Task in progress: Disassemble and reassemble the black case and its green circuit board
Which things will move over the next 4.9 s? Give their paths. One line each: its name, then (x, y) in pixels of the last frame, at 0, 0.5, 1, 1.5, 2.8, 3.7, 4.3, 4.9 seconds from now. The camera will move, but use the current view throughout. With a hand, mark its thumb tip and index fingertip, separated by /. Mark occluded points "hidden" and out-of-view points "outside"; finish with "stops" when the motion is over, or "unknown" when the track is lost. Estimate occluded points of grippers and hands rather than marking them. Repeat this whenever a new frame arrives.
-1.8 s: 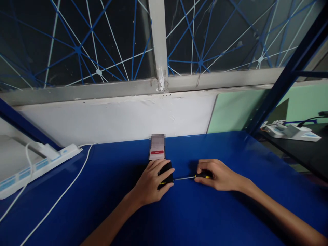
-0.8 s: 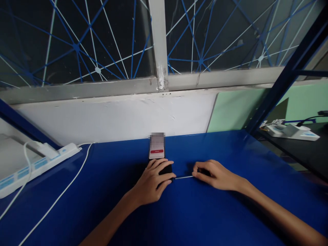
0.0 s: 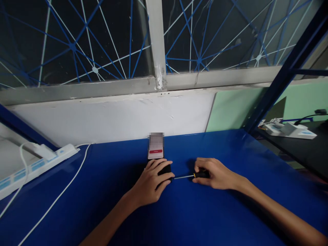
black and yellow screwdriver: (195, 176) (196, 171) (197, 168) (200, 164) (200, 163) (198, 167) (198, 170) (197, 170)
black case with white label: (154, 175) (154, 174) (153, 174) (153, 174) (155, 194) (154, 180) stops
left hand: (167, 180)/(175, 178) (171, 185)/(178, 177) (176, 188)/(181, 175) (163, 181)/(169, 163) (148, 173)/(169, 162) (142, 191)/(147, 166) (165, 196)/(168, 167) (166, 195)/(168, 167)
right hand: (195, 180)/(199, 175) (198, 175)/(201, 171) (200, 171)/(202, 169) (202, 167)/(203, 167) (201, 168)/(203, 169) (196, 170)/(207, 174) (194, 173)/(205, 177) (194, 173)/(204, 176)

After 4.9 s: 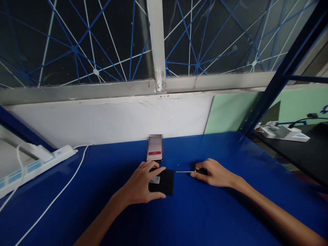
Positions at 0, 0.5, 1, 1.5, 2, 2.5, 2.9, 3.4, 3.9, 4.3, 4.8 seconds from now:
left hand: (165, 197)/(167, 169) (166, 193)/(168, 168) (166, 191)/(168, 167) stops
right hand: (193, 175)/(203, 178) (193, 166)/(203, 177) (192, 170)/(198, 171) (195, 166)/(197, 170) (194, 173)/(199, 169) (195, 170)/(198, 169) (196, 170)/(196, 167) (195, 171)/(198, 169) (195, 171)/(195, 170) (195, 171)/(198, 168) (195, 168)/(196, 166)

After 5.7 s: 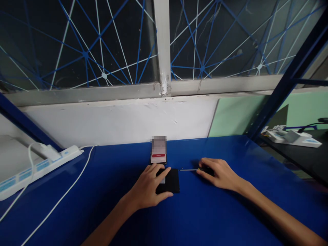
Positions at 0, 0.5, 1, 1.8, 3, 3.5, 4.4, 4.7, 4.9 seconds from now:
black and yellow screwdriver: (199, 169) (199, 172) (199, 172) (199, 170) (201, 177) (199, 181) stops
left hand: (171, 194)/(172, 169) (171, 194)/(172, 169) (171, 194)/(173, 169) (171, 194)/(173, 169) (175, 190)/(176, 170) stops
right hand: (200, 172)/(201, 170) (201, 175)/(203, 171) (199, 175)/(204, 173) (199, 173)/(202, 171) (202, 177)/(210, 183) (198, 180)/(208, 185) (198, 179)/(208, 187) (198, 187)/(205, 186) (198, 188)/(205, 186)

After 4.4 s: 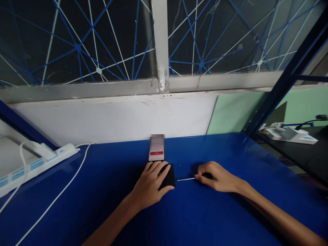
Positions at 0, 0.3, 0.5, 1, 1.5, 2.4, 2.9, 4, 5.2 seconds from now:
right hand: (195, 177)/(206, 184) (196, 184)/(203, 183) (196, 185)/(203, 183) (195, 186)/(202, 178) (196, 174)/(201, 180) (198, 176)/(200, 178) (197, 184)/(202, 179) (196, 179)/(200, 181) (195, 184)/(199, 178)

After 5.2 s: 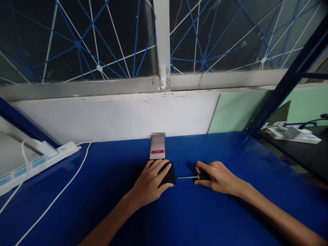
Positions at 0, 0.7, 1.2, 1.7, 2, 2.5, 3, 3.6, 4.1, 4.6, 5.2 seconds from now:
right hand: (196, 182)/(201, 177) (197, 177)/(209, 185) (195, 177)/(204, 182) (196, 183)/(202, 177) (196, 179)/(199, 175) (198, 183)/(201, 177) (198, 182)/(202, 176) (199, 178)/(203, 179) (197, 176)/(200, 176) (197, 181)/(200, 175) (199, 181)/(203, 175)

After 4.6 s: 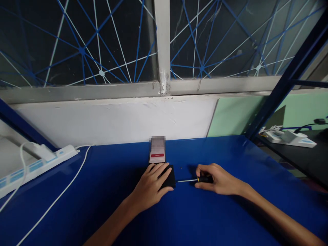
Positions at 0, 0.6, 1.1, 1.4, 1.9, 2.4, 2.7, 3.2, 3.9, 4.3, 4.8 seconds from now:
black and yellow screwdriver: (198, 180) (198, 178) (199, 178) (198, 178) (199, 179) (199, 178) (200, 177) (203, 170) (203, 164) (203, 162) (205, 165)
left hand: (173, 187)/(174, 169) (172, 187)/(177, 174) (176, 190)/(181, 178) (173, 185)/(179, 174) (173, 184)/(179, 175) (175, 190)/(183, 177) (177, 190)/(183, 181) (180, 191)/(186, 173) (171, 184)/(173, 172) (175, 187)/(175, 173) (156, 192)/(153, 175)
right hand: (197, 185)/(200, 179) (199, 185)/(203, 179) (199, 184)/(203, 178) (197, 183)/(203, 180) (199, 186)/(202, 178) (197, 185)/(203, 179) (198, 183)/(206, 178) (201, 176)/(209, 174) (203, 167)/(207, 167) (203, 165)/(203, 163) (180, 201)/(173, 172)

